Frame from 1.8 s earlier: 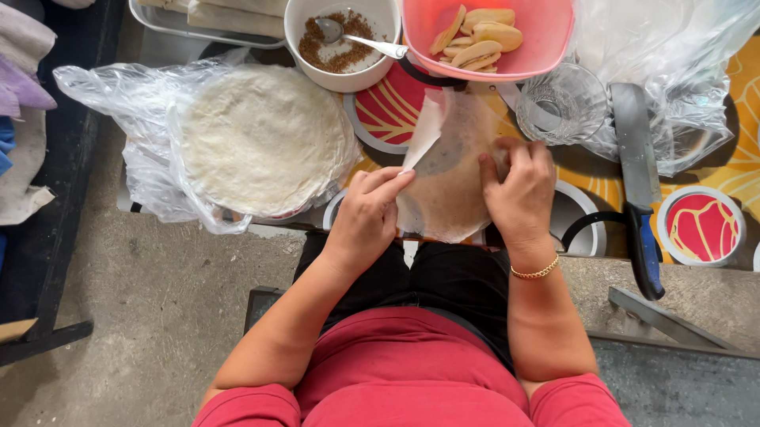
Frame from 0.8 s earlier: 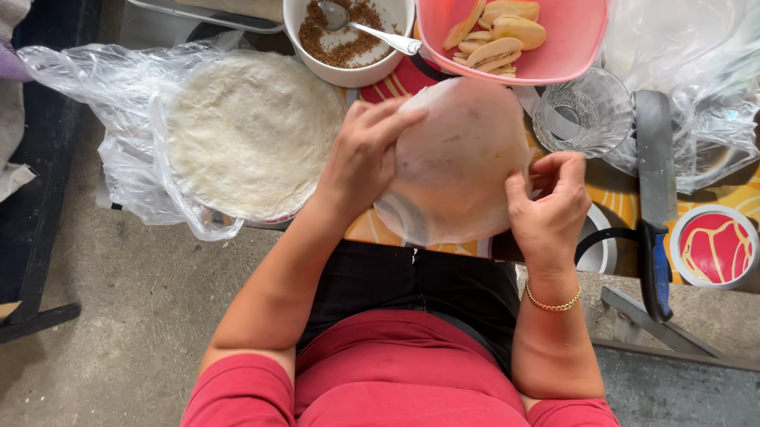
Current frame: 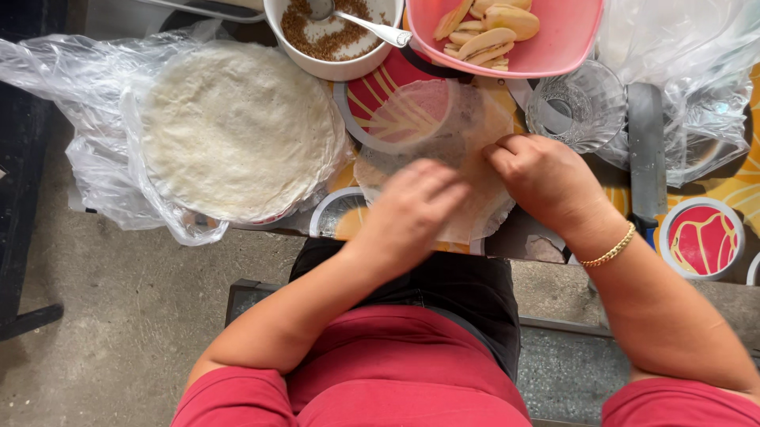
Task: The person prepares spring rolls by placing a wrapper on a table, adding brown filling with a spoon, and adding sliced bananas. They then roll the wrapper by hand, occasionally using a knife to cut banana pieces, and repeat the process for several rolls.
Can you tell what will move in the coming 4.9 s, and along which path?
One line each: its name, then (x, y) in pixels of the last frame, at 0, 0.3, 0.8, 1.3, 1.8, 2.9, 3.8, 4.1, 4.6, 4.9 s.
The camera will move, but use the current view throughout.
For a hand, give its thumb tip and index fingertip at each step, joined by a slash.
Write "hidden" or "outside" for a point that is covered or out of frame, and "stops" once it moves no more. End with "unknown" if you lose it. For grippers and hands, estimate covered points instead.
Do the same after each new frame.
thin translucent round wrapper: (437, 157) (431, 184) stops
stack of round white wrappers: (240, 130) (240, 130) (240, 130) (240, 130) (240, 130) (243, 130) (225, 130) (214, 136) (196, 143) (194, 167)
left hand: (443, 211)/(463, 184) (493, 253)/(494, 192) (492, 250)/(492, 193) (490, 256)/(492, 198) (470, 280)/(488, 226) (309, 207)/(302, 188) (234, 155)/(254, 142) (242, 176)/(262, 156) (267, 171)/(268, 160) (226, 161)/(215, 129)
right hand: (508, 168)/(491, 156) (505, 168)/(494, 161) (496, 164)/(494, 156) (492, 162)/(504, 163) (749, 242)/(749, 244) (326, 181)/(318, 177) (252, 157)/(255, 139) (263, 153)/(272, 146) (295, 156)/(296, 154) (331, 144)/(328, 140)

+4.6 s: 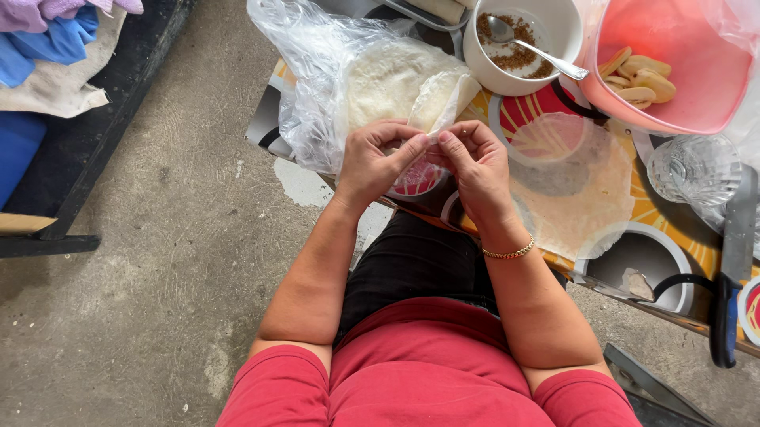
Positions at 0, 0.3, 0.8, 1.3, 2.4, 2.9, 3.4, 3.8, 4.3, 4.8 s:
stack of round white wrappers: (406, 95) (420, 107) (408, 47) (202, 47) (388, 118) (389, 135) stops
round white wrapper: hidden hidden hidden hidden (386, 114) (389, 112) (394, 120) (467, 83) (599, 119) (492, 81)
thin white wrapper: hidden hidden hidden hidden hidden hidden hidden hidden (387, 136) (352, 159)
clear plastic wrapper bag: (315, 83) (315, 83) (315, 83) (357, 96) (307, 70) (304, 77) stops
left hand: (422, 140)/(421, 133) (406, 119)/(402, 93) (408, 96)/(402, 39) (136, 10)/outside (312, 122)/(305, 102) (357, 148)/(328, 123) (362, 160)/(363, 137) (374, 161)/(349, 120) (349, 153)/(337, 122) (323, 139)/(322, 140)
right hand: (447, 136)/(447, 134) (490, 131)/(486, 128) (481, 86)/(439, 69) (373, 148)/(382, 117) (361, 166)/(365, 160) (386, 140)/(384, 140) (421, 106)/(398, 102) (529, 52)/(536, 21) (629, 67)/(638, 36) (539, 66)/(550, 24)

